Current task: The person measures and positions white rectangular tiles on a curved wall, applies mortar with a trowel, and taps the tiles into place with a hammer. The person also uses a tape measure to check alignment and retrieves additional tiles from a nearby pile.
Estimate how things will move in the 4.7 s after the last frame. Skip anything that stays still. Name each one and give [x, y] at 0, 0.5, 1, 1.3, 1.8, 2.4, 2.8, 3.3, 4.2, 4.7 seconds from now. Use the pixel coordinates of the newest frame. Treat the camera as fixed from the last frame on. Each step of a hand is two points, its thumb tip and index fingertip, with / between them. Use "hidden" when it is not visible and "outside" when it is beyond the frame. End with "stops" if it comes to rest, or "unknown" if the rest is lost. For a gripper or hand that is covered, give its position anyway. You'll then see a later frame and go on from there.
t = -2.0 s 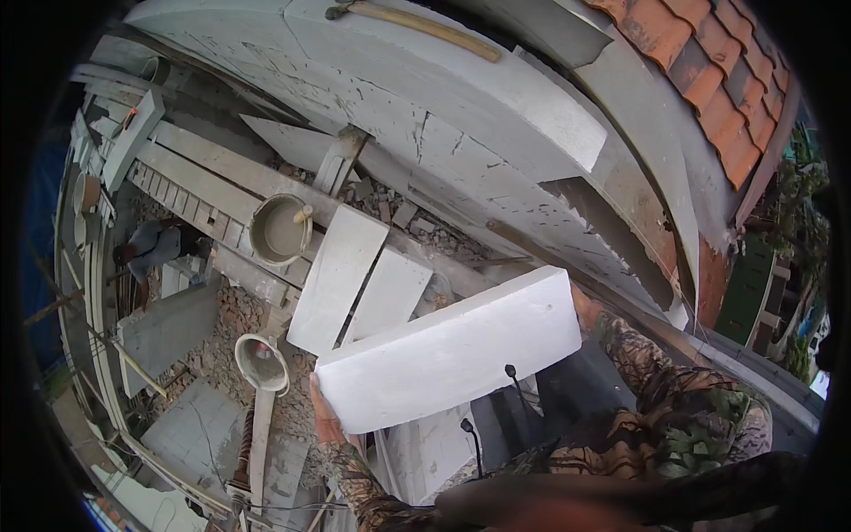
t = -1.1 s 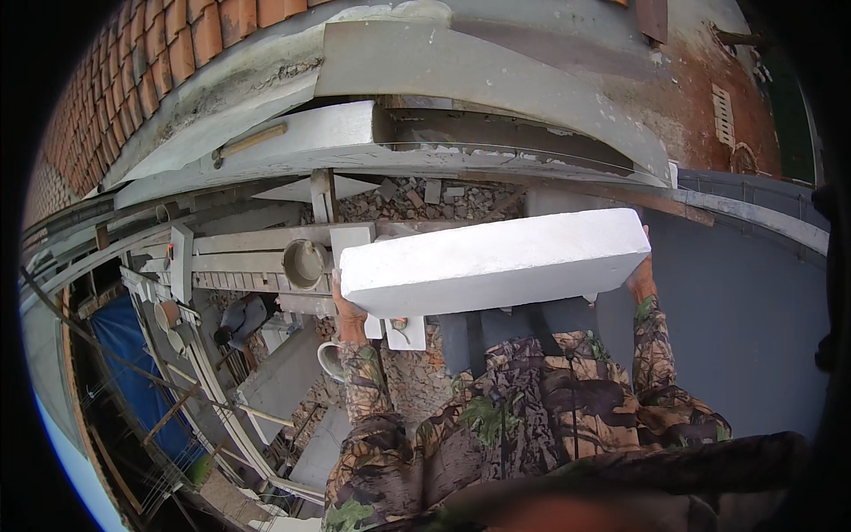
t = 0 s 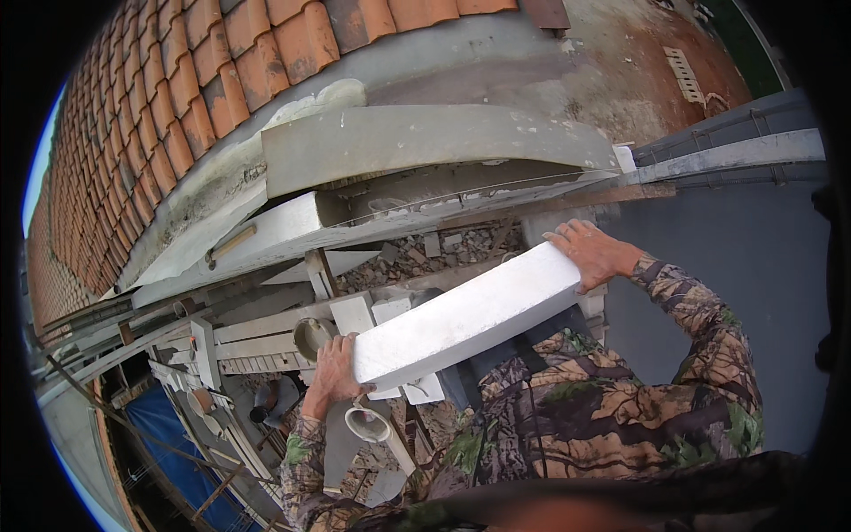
large white rectangular block: [468, 317] [473, 282] [487, 248] [488, 237] [474, 213] [472, 207] [470, 207] [470, 206] [476, 206] [474, 198]
left hand: [371, 387]/[353, 333] [369, 341]/[359, 294] [383, 282]/[387, 238] [388, 272]/[388, 233] [376, 260]/[372, 224] [372, 259]/[368, 221] [400, 256]/[367, 209] [394, 220]/[345, 202] [382, 193]/[389, 174] [399, 212]/[405, 186]
right hand: [583, 293]/[556, 238] [589, 275]/[577, 223] [605, 262]/[599, 219] [605, 254]/[599, 214] [592, 225]/[582, 185] [587, 210]/[573, 169] [585, 205]/[571, 165] [585, 210]/[574, 167] [589, 210]/[578, 167] [587, 192]/[577, 143]

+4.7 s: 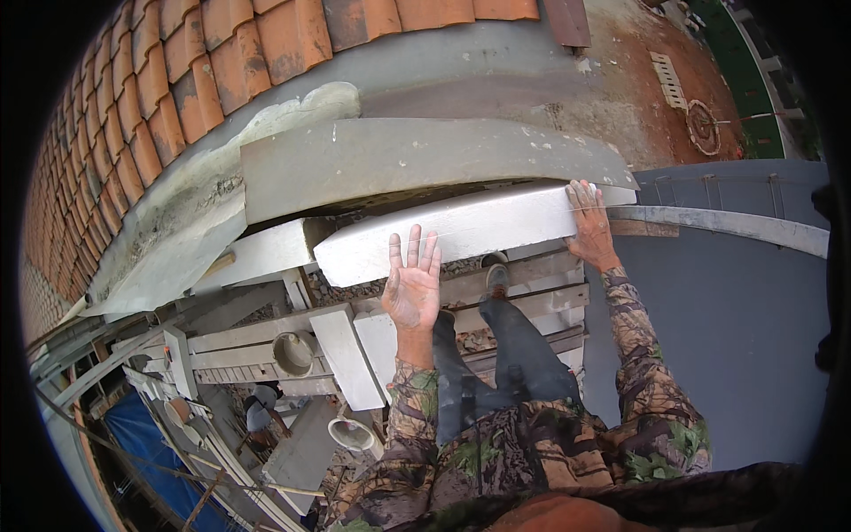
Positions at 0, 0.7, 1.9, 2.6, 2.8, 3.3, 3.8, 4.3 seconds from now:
large white rectangular block: [459, 229] [460, 217] [419, 199] [425, 208] [442, 211] stops
hammer with wooden handle: [217, 266] [217, 266] [217, 266] [217, 266] [217, 266] [205, 286] [346, 315] [604, 290]
left hand: [394, 269]/[396, 231] [353, 252]/[342, 270] [371, 238]/[375, 240] [340, 261]/[334, 268] [250, 282]/[250, 286] [222, 279]/[220, 283] [371, 334]/[377, 337] [513, 238]/[513, 189]
right hand: [575, 233]/[572, 188] [573, 230]/[581, 194] [440, 234]/[391, 192] [426, 242]/[389, 200] [426, 280]/[400, 243] [461, 347]/[455, 318] [380, 343]/[383, 309] [591, 310]/[598, 305]

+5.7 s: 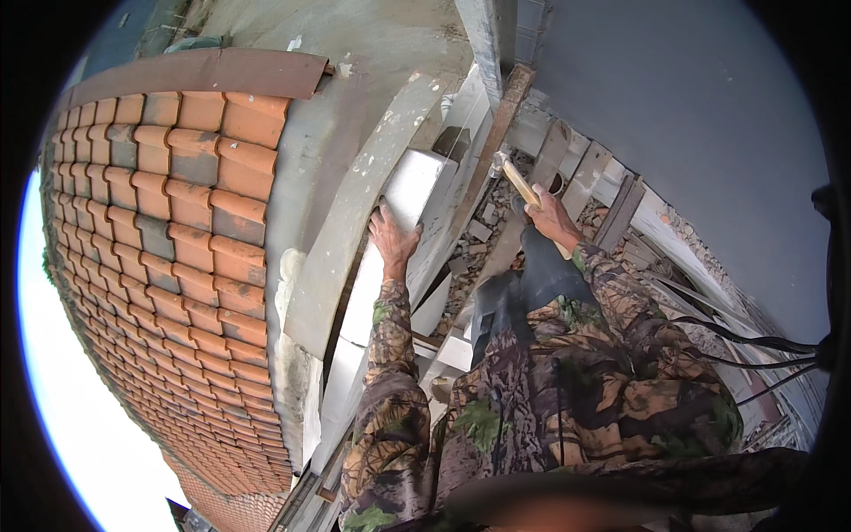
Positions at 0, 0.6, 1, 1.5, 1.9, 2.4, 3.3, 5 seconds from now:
large white rectangular block: [388, 242] [390, 260] [393, 256] [395, 254] [392, 257] [391, 264] [389, 270] [384, 248]
hammer with wooden handle: [523, 186] [485, 158] [488, 154] [494, 139] [491, 163] [485, 162] [515, 176] [374, 280]
left hand: [420, 227]/[380, 200] [394, 291]/[382, 312] [417, 267]/[374, 258] [402, 272]/[368, 253] [405, 276]/[368, 259] [415, 235]/[378, 238] [407, 238]/[378, 240] [379, 300]/[388, 299]
right hand: [528, 205]/[537, 186] [491, 143]/[492, 148] [490, 140]/[491, 146] [500, 126]/[498, 130] [496, 155]/[495, 159] [488, 152]/[487, 154] [521, 169]/[520, 171] [395, 265]/[391, 254]

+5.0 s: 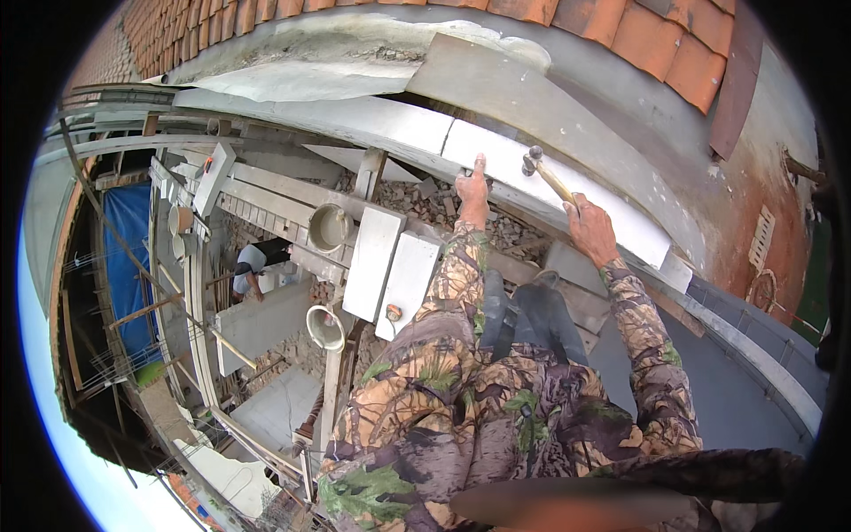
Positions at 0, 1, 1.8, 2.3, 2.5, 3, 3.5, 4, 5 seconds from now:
hammer with wooden handle: [558, 188] [591, 192] [535, 146] [573, 185] [574, 185] [579, 182] [579, 192] stops
left hand: [480, 157]/[469, 162] [460, 230]/[458, 233] [494, 209]/[480, 211] [516, 159]/[493, 174] [512, 160]/[487, 173] [509, 158]/[488, 171] [513, 178]/[493, 174] [465, 275]/[460, 280] [463, 269]/[459, 274]
right hand: [567, 207]/[574, 200] [599, 209]/[606, 205] [545, 168]/[553, 159] [587, 206]/[590, 190] [586, 203]/[589, 188] [593, 194]/[603, 183] [419, 207]/[418, 196] [328, 209]/[339, 203] [337, 214]/[335, 211]

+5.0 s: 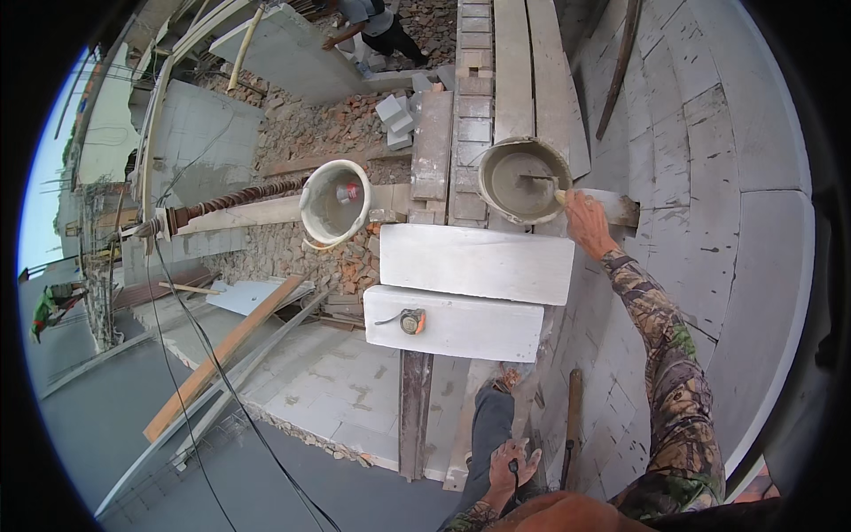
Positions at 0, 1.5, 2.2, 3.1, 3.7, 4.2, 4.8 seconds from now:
pointed trowel with wooden handle: [553, 189] [683, 495] [707, 482] [653, 507] [673, 481] [675, 488] [676, 502]
left hand: [537, 452]/[526, 441] [431, 443]/[432, 432] unknown
right hand: [566, 207]/[571, 201] [649, 528]/[668, 522] [678, 513]/[697, 505] outside/[632, 524] [661, 509]/[651, 499] [658, 522]/[648, 511] [656, 531]/[664, 525]

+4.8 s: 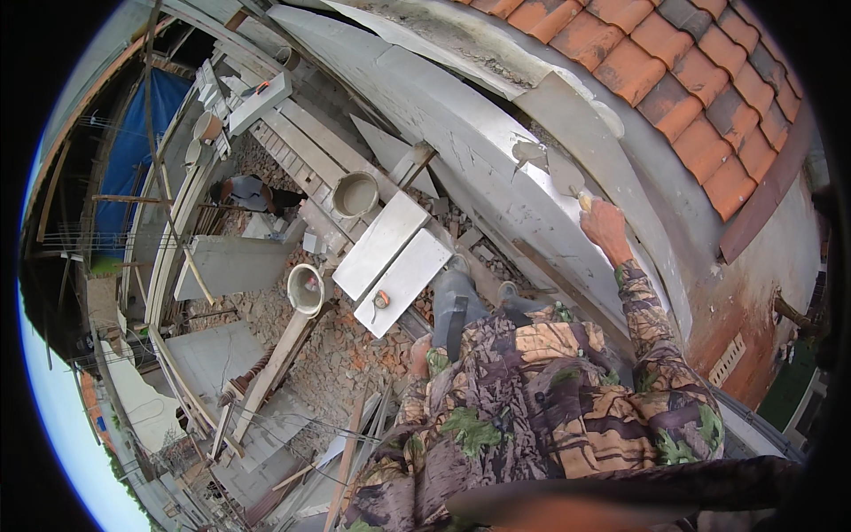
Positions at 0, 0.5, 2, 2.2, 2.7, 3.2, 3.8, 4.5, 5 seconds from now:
pointed trowel with wooden handle: [576, 190] [552, 216] [366, 201] [366, 201] hidden hidden hidden hidden hidden
orange tape measure: [382, 299] [382, 299] [400, 288] [447, 278] [550, 320] [556, 301] [621, 290] [634, 294] [639, 299]
left hand: [436, 340]/[434, 336] [456, 354]/[455, 352] [423, 302]/[409, 300] [469, 301]/[464, 284] [529, 324]/[533, 301] [541, 287]/[530, 283] [607, 280]/[599, 273] [625, 288]/[617, 279] [629, 291]/[621, 282]
right hand: [585, 215]/[594, 207] [562, 248]/[567, 235] [489, 278]/[490, 276] [484, 280]/[485, 275] [555, 326]/[563, 325] [637, 351]/[635, 348] [658, 340]/[651, 337] [614, 372]/[610, 369] [605, 369]/[600, 366]

